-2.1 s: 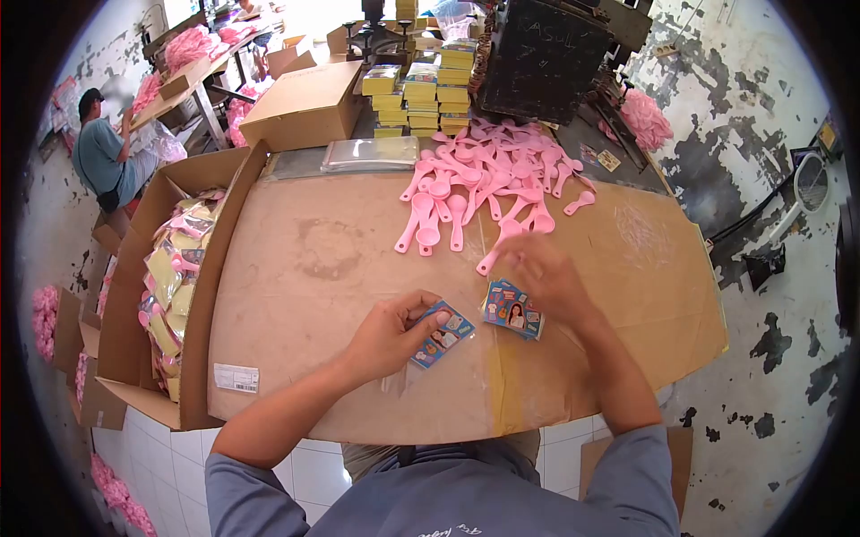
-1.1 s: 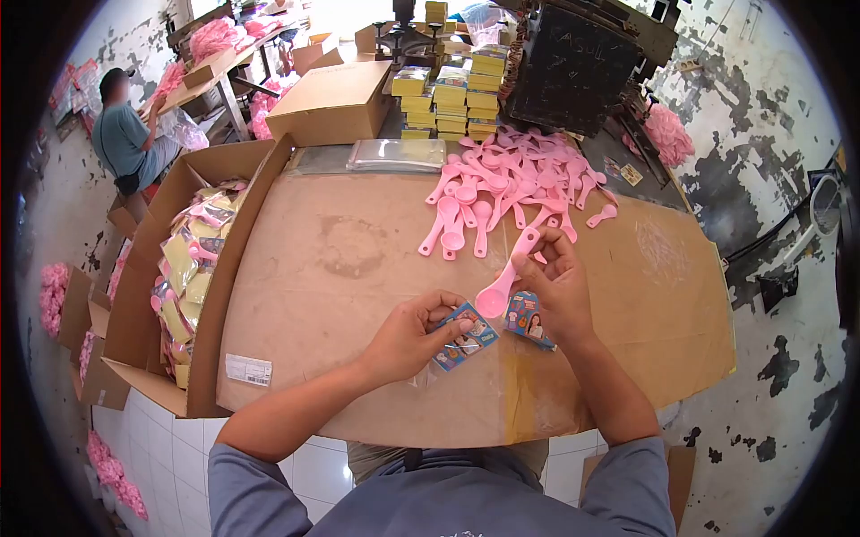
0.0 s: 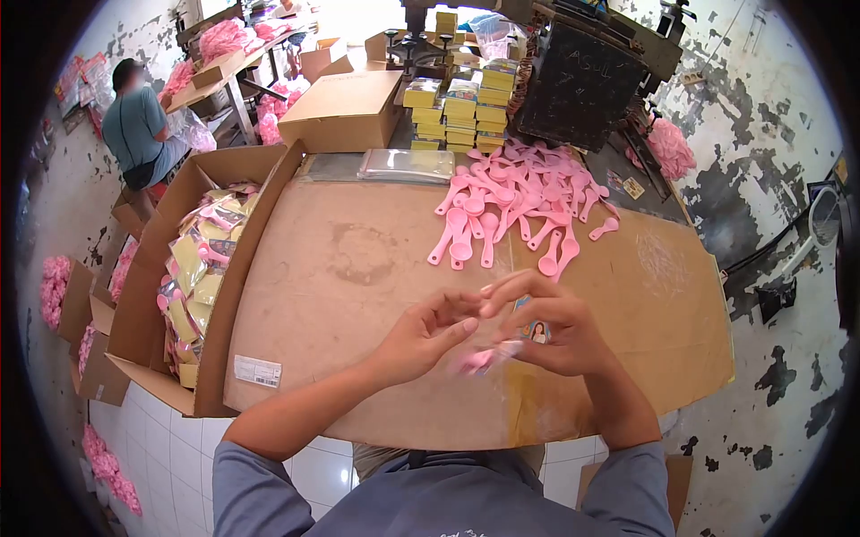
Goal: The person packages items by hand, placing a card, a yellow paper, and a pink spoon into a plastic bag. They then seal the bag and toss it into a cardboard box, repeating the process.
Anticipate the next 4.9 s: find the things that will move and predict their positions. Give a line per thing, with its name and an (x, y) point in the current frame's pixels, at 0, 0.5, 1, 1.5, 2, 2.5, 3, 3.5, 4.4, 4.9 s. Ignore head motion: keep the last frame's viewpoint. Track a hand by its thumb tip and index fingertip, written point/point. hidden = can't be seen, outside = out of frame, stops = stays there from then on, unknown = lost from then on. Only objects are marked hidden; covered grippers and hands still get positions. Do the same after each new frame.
clear plastic bag with blue and yellow card: (486, 354) (486, 350) (467, 363) (465, 382) (474, 365) (477, 361) (476, 352) (481, 342) (486, 344) (483, 338)
pink plastic spoon: (484, 358) hidden hidden hidden (467, 395) (474, 391) (470, 381) (474, 370) stops
left hand: (471, 324)/(478, 303) (477, 343)/(481, 315) (464, 329)/(474, 309) (472, 352)/(478, 325) (467, 327)/(479, 296) (462, 314)/(475, 305) (441, 294)/(450, 299) (460, 309)/(473, 298) (458, 313)/(474, 309) (460, 317)/(470, 302)
right hand: (498, 340)/(493, 330) (494, 332)/(498, 322) (486, 329)/(487, 317) (490, 327)/(490, 315) (679, 276)/(678, 264) (507, 348)/(504, 312) (487, 343)/(482, 321) (494, 332)/(486, 315) (516, 320)/(505, 315) (503, 330)/(495, 299)

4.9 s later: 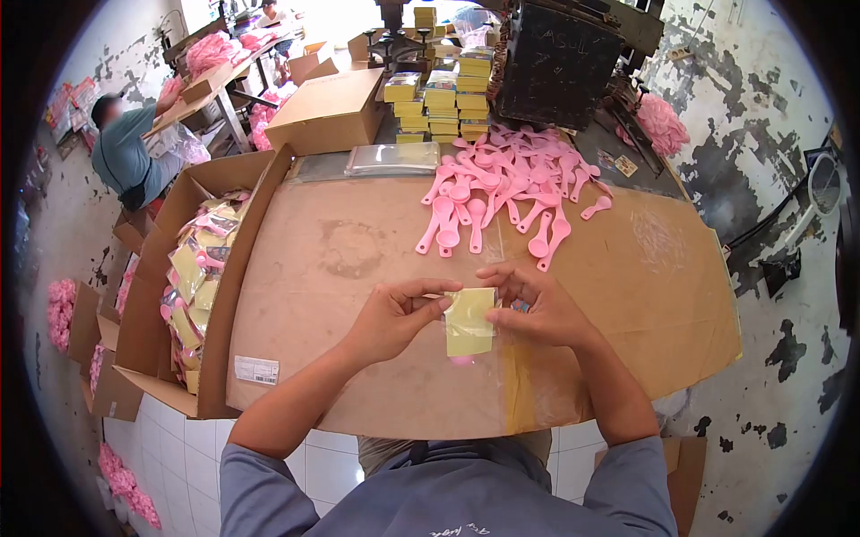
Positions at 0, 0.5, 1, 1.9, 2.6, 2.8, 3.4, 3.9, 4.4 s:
clear plastic bag with blue and yellow card: (470, 322) (458, 307) hidden hidden hidden hidden hidden hidden hidden
left hand: (445, 302)/(456, 287) (434, 311)/(439, 291) (187, 247)/(158, 225) (348, 171)/(353, 157) (349, 158)/(349, 148) (349, 156)/(349, 147) (346, 152)/(347, 146) (345, 150)/(347, 144) (357, 147)/(344, 143)
right hand: (490, 313)/(480, 282) (507, 312)/(498, 277) (572, 286)/(571, 264) (557, 286)/(556, 276) stops

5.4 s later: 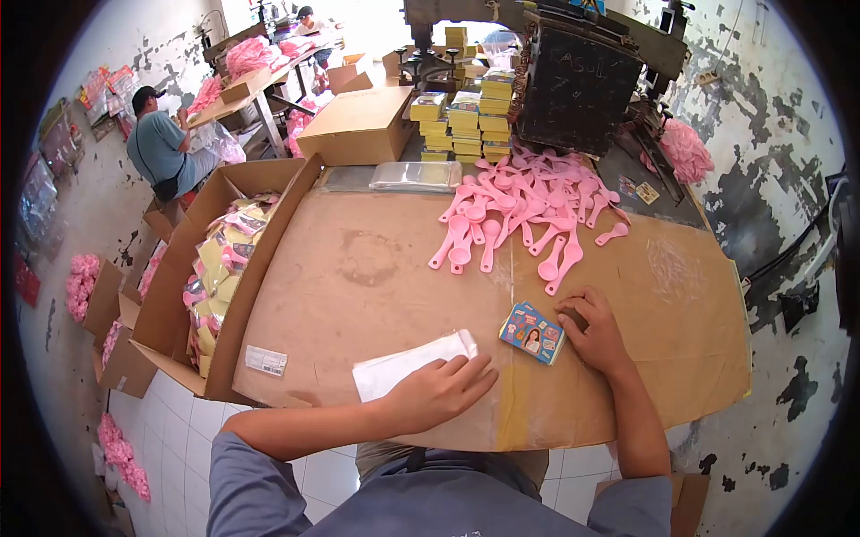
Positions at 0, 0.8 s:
bunch of empty clear plastic bags: (411, 365) (441, 375)
left hand: (462, 392)/(486, 370) (453, 347)/(446, 332)
right hand: (564, 320)/(564, 312) (548, 334)/(552, 319)

